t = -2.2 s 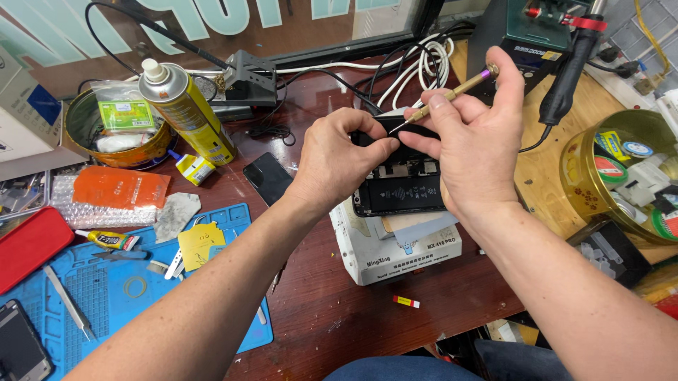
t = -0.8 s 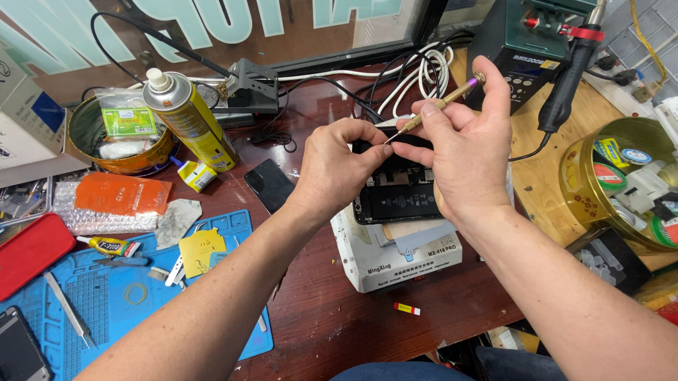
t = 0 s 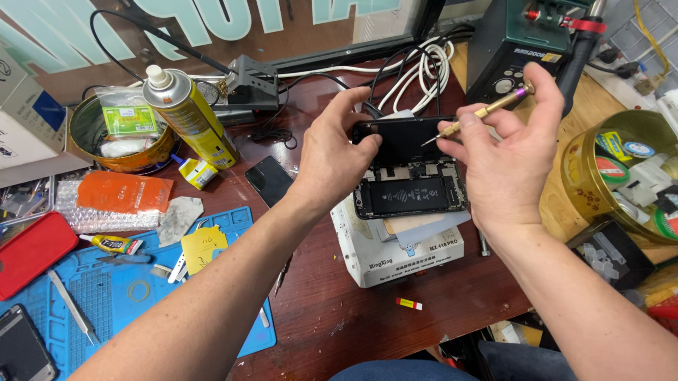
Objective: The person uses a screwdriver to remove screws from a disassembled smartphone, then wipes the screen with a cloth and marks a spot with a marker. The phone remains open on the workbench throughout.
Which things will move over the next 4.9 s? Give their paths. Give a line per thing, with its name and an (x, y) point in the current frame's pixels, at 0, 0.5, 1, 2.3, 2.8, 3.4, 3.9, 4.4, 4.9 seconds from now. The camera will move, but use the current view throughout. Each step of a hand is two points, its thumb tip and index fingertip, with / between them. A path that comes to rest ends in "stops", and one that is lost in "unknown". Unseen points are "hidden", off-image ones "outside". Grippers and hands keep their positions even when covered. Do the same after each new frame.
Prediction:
gold precision screwdriver with purple band: (482, 112) (476, 137) (469, 140) (463, 140) (448, 132) (441, 137) (433, 144) (430, 148) (433, 150)
left hand: (374, 140)/(367, 96) (374, 143)/(371, 122) stops
right hand: (464, 113)/(525, 65) (462, 140)/(513, 108) (454, 143)/(502, 105) (449, 144)/(490, 104) (430, 144)/(460, 97) (440, 117)/(452, 94) (431, 121)/(428, 111) (425, 130)/(434, 116) (426, 142)/(443, 125)

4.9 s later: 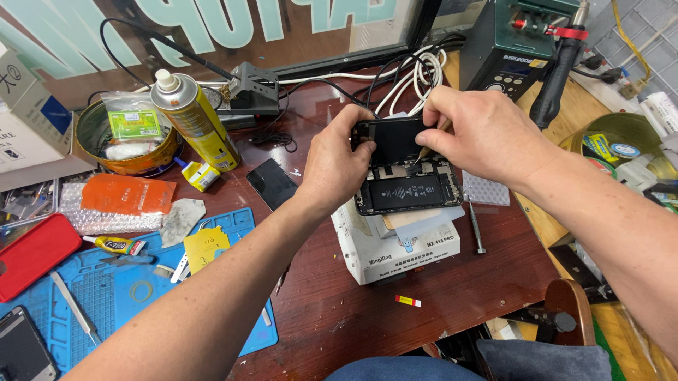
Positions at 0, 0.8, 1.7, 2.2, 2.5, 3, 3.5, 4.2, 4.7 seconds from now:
gold precision screwdriver with purple band: (428, 146) (481, 74) (399, 92) (414, 70) stops
left hand: (372, 145)/(370, 123) (378, 137)/(372, 148) (386, 134)/(383, 138) (387, 129)/(376, 125) (391, 126)/(381, 129) (389, 125)/(384, 130) stops
right hand: (422, 139)/(438, 123) (507, 68)/(508, 76) (395, 88)/(399, 58) (404, 63)/(431, 21) stops

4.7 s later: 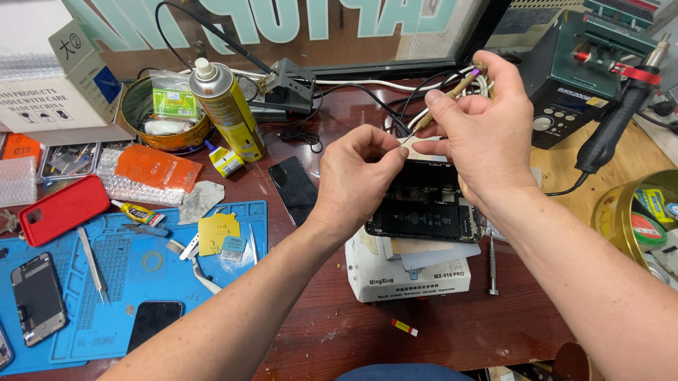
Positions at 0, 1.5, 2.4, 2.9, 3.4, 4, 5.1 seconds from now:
gold precision screwdriver with purple band: (445, 101) (445, 100) (444, 102) (444, 102) (445, 102) (481, 89) (484, 199)
left hand: (403, 149)/(398, 154) (402, 150)/(398, 156) (403, 150)/(397, 156) (403, 150)/(396, 156) (403, 149)/(395, 155) (404, 149)/(401, 154) (393, 162)/(398, 150)
right hand: (435, 95)/(471, 54) (436, 96)/(469, 56) (436, 97)/(470, 55) (435, 98)/(471, 55) (437, 97)/(472, 56) (468, 87)/(523, 40) (471, 197)/(506, 175)

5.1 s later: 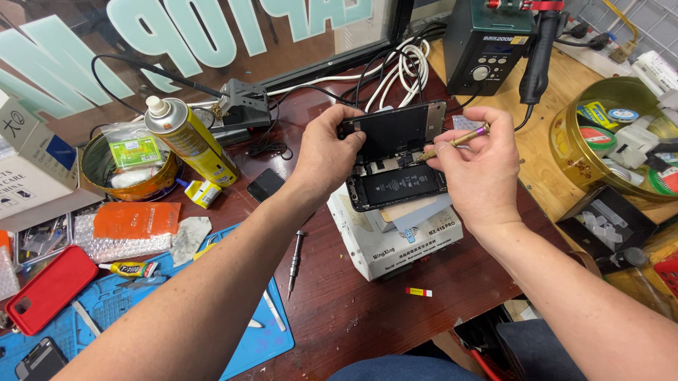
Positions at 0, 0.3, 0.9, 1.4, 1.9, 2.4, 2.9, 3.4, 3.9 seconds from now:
gold precision screwdriver with purple band: (453, 143) (450, 141) (447, 144) (426, 144) (413, 142) (410, 137) (413, 134) (462, 130) (445, 135)
right hand: (442, 145)/(465, 115) (439, 142)/(461, 115) (436, 141)/(457, 113) (412, 148)/(428, 117) (406, 145)/(401, 107) (397, 148)/(393, 106) (398, 143)/(398, 104) (453, 128)/(495, 83) (436, 135)/(456, 98)

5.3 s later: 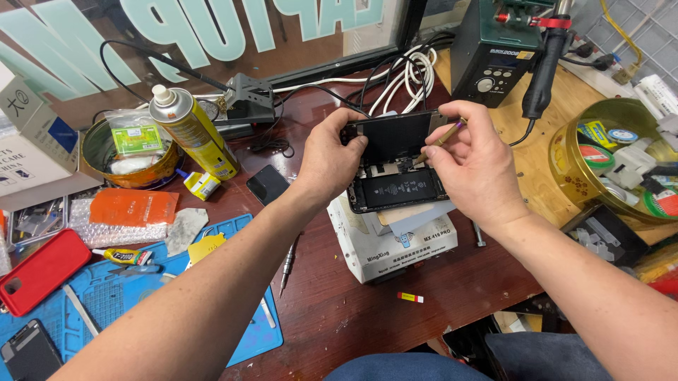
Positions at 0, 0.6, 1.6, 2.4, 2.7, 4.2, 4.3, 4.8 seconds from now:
gold precision screwdriver with purple band: (443, 140) (426, 146) (426, 146) (464, 135) (458, 138) (445, 139) (443, 139) (429, 140)
left hand: (364, 140)/(367, 127) (363, 140)/(365, 127) (364, 140)/(365, 125) (372, 148)/(356, 106) (372, 149)/(355, 102) (359, 151)/(357, 107) (359, 150)/(357, 108) (358, 130)/(360, 118)
right hand: (428, 148)/(443, 111) (417, 148)/(426, 134) (427, 149)/(415, 134) (455, 136)/(459, 109) (450, 142)/(452, 115) (440, 141)/(438, 115) (439, 141)/(437, 118) (414, 150)/(426, 130)

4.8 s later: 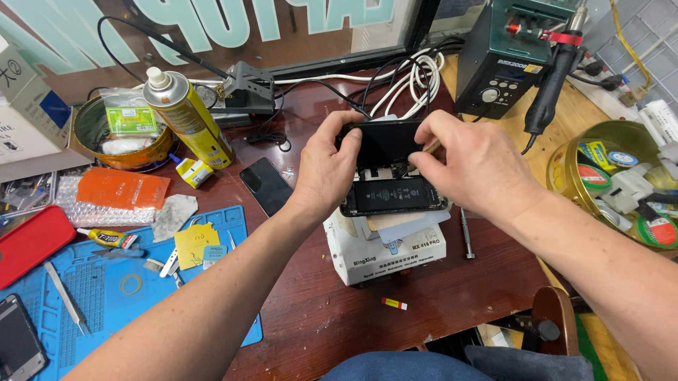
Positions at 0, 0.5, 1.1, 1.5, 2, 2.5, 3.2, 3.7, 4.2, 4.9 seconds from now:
gold precision screwdriver with purple band: (429, 149) (420, 153) (492, 142) (483, 200) (456, 234) hidden hidden hidden hidden hidden
opened black smartphone with attached screen: (389, 170) (384, 174) (380, 173) (385, 174) (398, 169) (399, 175) (409, 161) (416, 111) (300, 99) (232, 165)
left hand: (357, 132)/(361, 120) (347, 121)/(356, 141) (346, 124)/(355, 138) (343, 120)/(355, 138) (351, 121)/(361, 137) (343, 131)/(340, 139) (383, 180)/(370, 180) (352, 131)/(355, 127) (260, 143)/(246, 104) (223, 167)/(211, 149)
right hand: (413, 158)/(426, 138) (410, 158)/(422, 143) (490, 129)/(493, 137) (487, 202)/(483, 201) (456, 239)/(458, 236) (433, 158)/(420, 135) (441, 160)/(429, 147) (484, 129)/(451, 106) (367, 111)/(325, 84) (260, 190)/(237, 157)

